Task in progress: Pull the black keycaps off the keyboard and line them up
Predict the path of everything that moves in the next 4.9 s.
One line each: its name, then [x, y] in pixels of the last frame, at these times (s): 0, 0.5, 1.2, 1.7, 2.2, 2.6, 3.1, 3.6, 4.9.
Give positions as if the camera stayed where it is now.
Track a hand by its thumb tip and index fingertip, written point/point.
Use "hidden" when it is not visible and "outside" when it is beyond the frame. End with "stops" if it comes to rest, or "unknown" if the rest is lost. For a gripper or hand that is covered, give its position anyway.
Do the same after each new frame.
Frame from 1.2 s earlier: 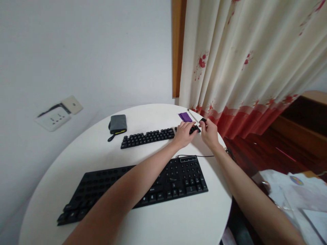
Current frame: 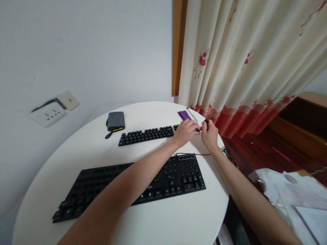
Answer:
wire keycap puller with black handle: [206, 122] [211, 122] [200, 142] [201, 139] [202, 140] [200, 138] [200, 137] [200, 138] [209, 125]
left hand: [199, 133]/[199, 130] [196, 141]/[196, 137] [183, 121]/[187, 120] [184, 121]/[188, 120] [185, 121]/[188, 121] [185, 122]/[188, 120] [185, 122]/[188, 120] [185, 122]/[188, 120] [141, 126]/[143, 129]
right hand: [204, 123]/[203, 126] [210, 121]/[207, 121] [201, 144]/[196, 136] [202, 140]/[197, 132] [202, 141]/[197, 135] [200, 139]/[196, 133] [200, 139]/[197, 132] [199, 139]/[196, 133] [206, 126]/[202, 128]

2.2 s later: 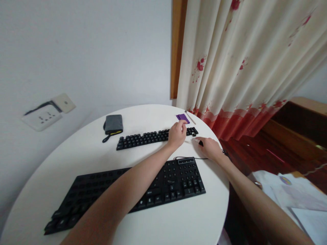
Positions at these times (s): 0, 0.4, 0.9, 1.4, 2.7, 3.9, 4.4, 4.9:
wire keycap puller with black handle: [200, 143] [199, 142] [198, 141] [199, 141] [208, 129] [127, 160] [129, 182] [137, 173]
wide black keycap: hidden hidden hidden hidden hidden hidden [112, 161] [110, 168]
left hand: [184, 125]/[187, 124] [184, 125]/[187, 124] [184, 126]/[187, 124] [184, 126]/[187, 124] [141, 130]/[142, 133] [112, 166]/[114, 170] [118, 162]/[122, 162] [120, 166]/[122, 169]
right hand: [200, 145]/[196, 139] [199, 143]/[195, 137] [199, 142]/[195, 136] [198, 142]/[195, 136] [205, 130]/[202, 132] [123, 167]/[124, 170] [123, 188]/[125, 187] [127, 177]/[130, 177]

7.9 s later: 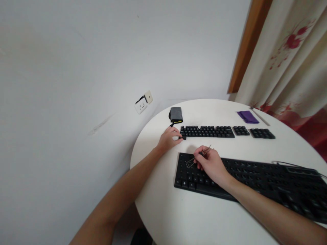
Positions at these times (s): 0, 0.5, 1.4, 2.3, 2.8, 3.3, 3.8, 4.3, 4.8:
wire keycap puller with black handle: [201, 154] [202, 154] [202, 154] [202, 153] [195, 160] [191, 171] [195, 157] [221, 131] [216, 135]
small black keycap: hidden hidden hidden hidden [190, 176] [190, 176] [191, 176] [207, 141] [204, 143]
left hand: [182, 139]/[182, 138] [181, 140]/[181, 128] [182, 140]/[179, 125] [182, 139]/[180, 125] [178, 134]/[179, 126] [179, 135]/[181, 128] [180, 135]/[183, 132] [194, 136]/[196, 133] [207, 147]/[207, 139]
right hand: [194, 154]/[196, 156] [195, 154]/[195, 156] [195, 154]/[196, 156] [194, 154]/[195, 156] [191, 162]/[193, 161] [187, 174]/[187, 178] [190, 156]/[192, 165] [214, 131]/[213, 138] [211, 134]/[208, 140]

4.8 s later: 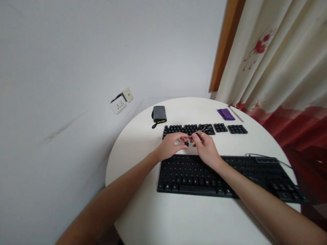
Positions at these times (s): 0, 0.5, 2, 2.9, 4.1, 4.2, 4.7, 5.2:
wire keycap puller with black handle: [197, 135] [200, 133] [199, 135] [197, 137] [195, 138] [195, 139] [192, 143] [183, 161]
small black keycap: [186, 144] [190, 143] [172, 138] [171, 138] [171, 138] [171, 139] [171, 138] hidden
left hand: [189, 147]/[189, 139] [189, 146]/[194, 145] [175, 141]/[177, 129] [174, 140]/[177, 128] [171, 140]/[176, 127] [171, 140]/[176, 127] [163, 129]/[170, 128] [170, 135]/[176, 139]
right hand: [192, 134]/[190, 140] [194, 132]/[193, 139] [193, 133]/[192, 143] [190, 135]/[191, 146] [188, 137]/[189, 147] [188, 138]/[189, 147] [186, 143]/[186, 151] [177, 166]/[179, 167]

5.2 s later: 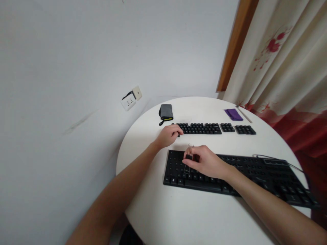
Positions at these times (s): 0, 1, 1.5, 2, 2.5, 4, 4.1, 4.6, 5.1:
wire keycap puller with black handle: [189, 157] [186, 157] [201, 139] [203, 135] stops
small black keycap: [187, 174] [185, 172] [190, 149] [193, 141] [194, 142] [183, 137] [183, 138] [182, 135] [181, 135]
left hand: [176, 132]/[182, 136] [177, 133]/[184, 137] [183, 133]/[188, 132] [195, 145]/[195, 134] [195, 145]/[196, 141] [184, 140]/[183, 136] [184, 140]/[182, 133] [183, 138]/[183, 129] [182, 137]/[182, 127]
right hand: [183, 162]/[185, 163] [181, 159]/[187, 169] [194, 139]/[195, 148] [197, 135]/[197, 142] stops

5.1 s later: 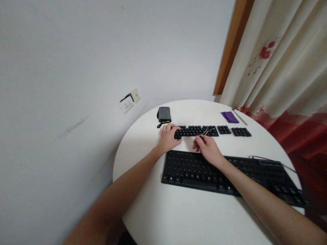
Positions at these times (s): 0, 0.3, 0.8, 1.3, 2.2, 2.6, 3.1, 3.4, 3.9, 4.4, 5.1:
wire keycap puller with black handle: [201, 137] [201, 137] [202, 136] [200, 139] [191, 163] [190, 164] [188, 160] [191, 151] [206, 134] [201, 137] [203, 137]
small black keycap: hidden hidden hidden hidden [187, 175] [187, 175] [186, 174] [187, 169] [193, 140] [190, 141] [192, 144]
left hand: [180, 139]/[180, 130] [180, 139]/[180, 130] [181, 141]/[181, 129] [180, 140]/[182, 129] [187, 143]/[190, 142] [187, 144]/[190, 143] [188, 145]/[191, 144] [187, 143]/[190, 143] [172, 123]/[173, 122] [192, 145]/[193, 139] [193, 146]/[195, 142]
right hand: [195, 136]/[194, 143] [195, 136]/[194, 144] [195, 136]/[194, 144] [194, 138]/[193, 145] [185, 169]/[189, 175] [183, 169]/[187, 177] [182, 163]/[189, 171] [183, 152]/[188, 161] [198, 132]/[197, 139] [195, 136]/[192, 141] [196, 135]/[193, 141]

